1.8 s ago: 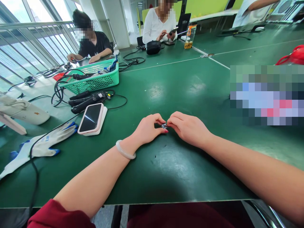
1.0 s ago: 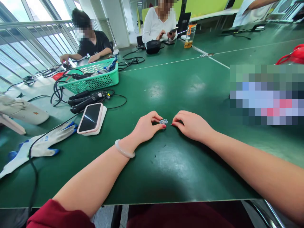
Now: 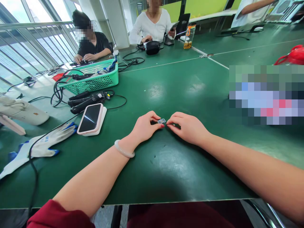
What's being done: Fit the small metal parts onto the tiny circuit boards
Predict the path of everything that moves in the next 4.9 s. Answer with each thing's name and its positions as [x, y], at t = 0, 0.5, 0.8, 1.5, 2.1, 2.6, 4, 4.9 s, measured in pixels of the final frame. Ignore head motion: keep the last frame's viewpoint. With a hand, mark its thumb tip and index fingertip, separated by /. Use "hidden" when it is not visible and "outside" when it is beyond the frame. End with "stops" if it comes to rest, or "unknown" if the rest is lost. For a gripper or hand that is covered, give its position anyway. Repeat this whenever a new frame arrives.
left hand: [164, 126]/[160, 121] [167, 127]/[161, 123] [168, 127]/[162, 123] [167, 127]/[161, 123] [167, 129]/[162, 124] [169, 132]/[162, 126] [120, 113]/[122, 111] [164, 117]/[166, 114]
right hand: [169, 125]/[167, 127] [169, 122]/[170, 125] [170, 122]/[168, 123] [173, 124]/[173, 128] [177, 123]/[177, 125] [172, 122]/[171, 125] [172, 120]/[171, 118] [168, 126]/[164, 120]

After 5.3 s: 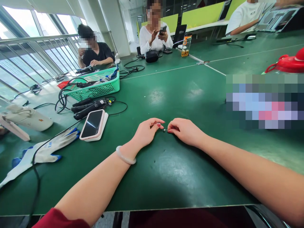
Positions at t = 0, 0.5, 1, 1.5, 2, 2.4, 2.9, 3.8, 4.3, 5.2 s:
tiny circuit board: [157, 124] [159, 123] [163, 125] [167, 128] [167, 128] [161, 125] [161, 127] [161, 128] [161, 128] [164, 130]
left hand: [160, 124]/[164, 123] [158, 125]/[163, 120] [163, 129]/[167, 122] [168, 131]/[171, 124] [170, 132]/[170, 123] [164, 128]/[166, 124] [162, 130]/[162, 125] [163, 132]/[161, 128] [163, 131]/[161, 128] [167, 135]/[164, 130]
right hand: [169, 129]/[169, 133] [169, 130]/[168, 132] [170, 128]/[167, 128] [169, 123]/[171, 129] [167, 125]/[169, 130] [171, 130]/[171, 132] [174, 129]/[172, 132] [170, 130]/[170, 132] [171, 131]/[170, 134] [171, 128]/[168, 131]

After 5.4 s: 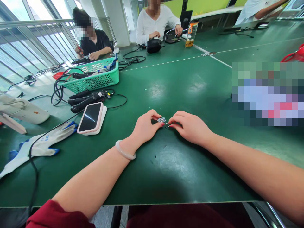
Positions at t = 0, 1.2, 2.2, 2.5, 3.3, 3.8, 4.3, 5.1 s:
tiny circuit board: [161, 120] [166, 121] [162, 118] [163, 119] [162, 119] [163, 121] [165, 125] [165, 121]
left hand: [164, 123]/[160, 120] [170, 126]/[163, 122] [165, 122]/[159, 119] [165, 122]/[160, 119] [165, 122]/[160, 119] [166, 125]/[161, 121] [170, 131]/[163, 126] [167, 124]/[167, 119]

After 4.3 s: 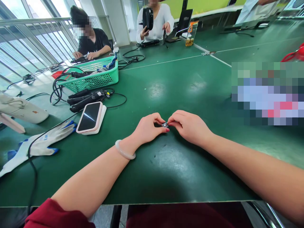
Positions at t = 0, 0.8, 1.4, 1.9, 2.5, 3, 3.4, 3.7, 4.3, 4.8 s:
left hand: [169, 130]/[163, 125] [167, 124]/[167, 119] [125, 112]/[130, 109] [120, 111]/[123, 111] [160, 114]/[165, 110] [158, 115]/[162, 116] [162, 122]/[167, 115] [165, 126]/[171, 117] [168, 128]/[173, 116] [162, 123]/[164, 116]
right hand: [172, 121]/[170, 125] [166, 125]/[169, 123] [172, 120]/[173, 120] [174, 118]/[174, 121] [167, 128]/[165, 122] [168, 126]/[167, 127] [172, 121]/[167, 123] [171, 118]/[171, 123] [169, 120]/[171, 125] [168, 126]/[171, 128]

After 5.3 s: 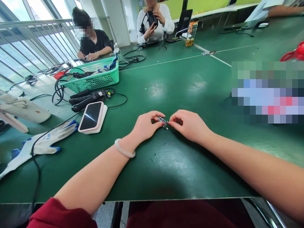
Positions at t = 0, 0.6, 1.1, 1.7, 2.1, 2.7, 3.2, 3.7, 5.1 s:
tiny circuit board: [162, 120] [161, 120] [158, 120] [162, 122] [158, 114] [163, 120] [162, 118] [161, 119] [164, 124]
left hand: [164, 123]/[164, 117] [164, 125]/[161, 119] [160, 123]/[158, 119] [166, 127]/[163, 122] [162, 117]/[157, 114] [168, 126]/[160, 122] [166, 123]/[160, 118] [165, 123]/[159, 119] [170, 129]/[162, 124]
right hand: [169, 123]/[171, 125] [170, 122]/[168, 124] [168, 122]/[168, 125] [167, 122]/[167, 124] [165, 129]/[166, 129] [169, 120]/[170, 122] [169, 124]/[167, 122] [169, 124]/[168, 127] [169, 121]/[167, 124]

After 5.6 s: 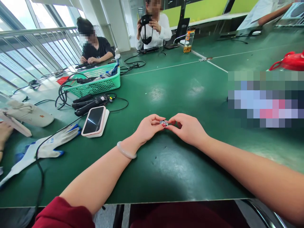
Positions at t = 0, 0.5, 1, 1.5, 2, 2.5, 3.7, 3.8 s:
tiny circuit board: hidden hidden hidden [128, 112] [158, 119] [162, 120] [168, 126] [167, 126]
left hand: [168, 127]/[165, 121] [130, 114]/[133, 110] [122, 117]/[123, 115] [132, 112]/[134, 109] [164, 119]/[167, 117] [160, 123]/[166, 117] [167, 130]/[172, 120] [167, 129]/[172, 119]
right hand: [166, 126]/[169, 126] [171, 123]/[172, 124] [173, 123]/[173, 126] [170, 126]/[169, 127] [168, 128]/[167, 129] [172, 130]/[169, 129] [172, 126]/[172, 121] [172, 126]/[170, 120]

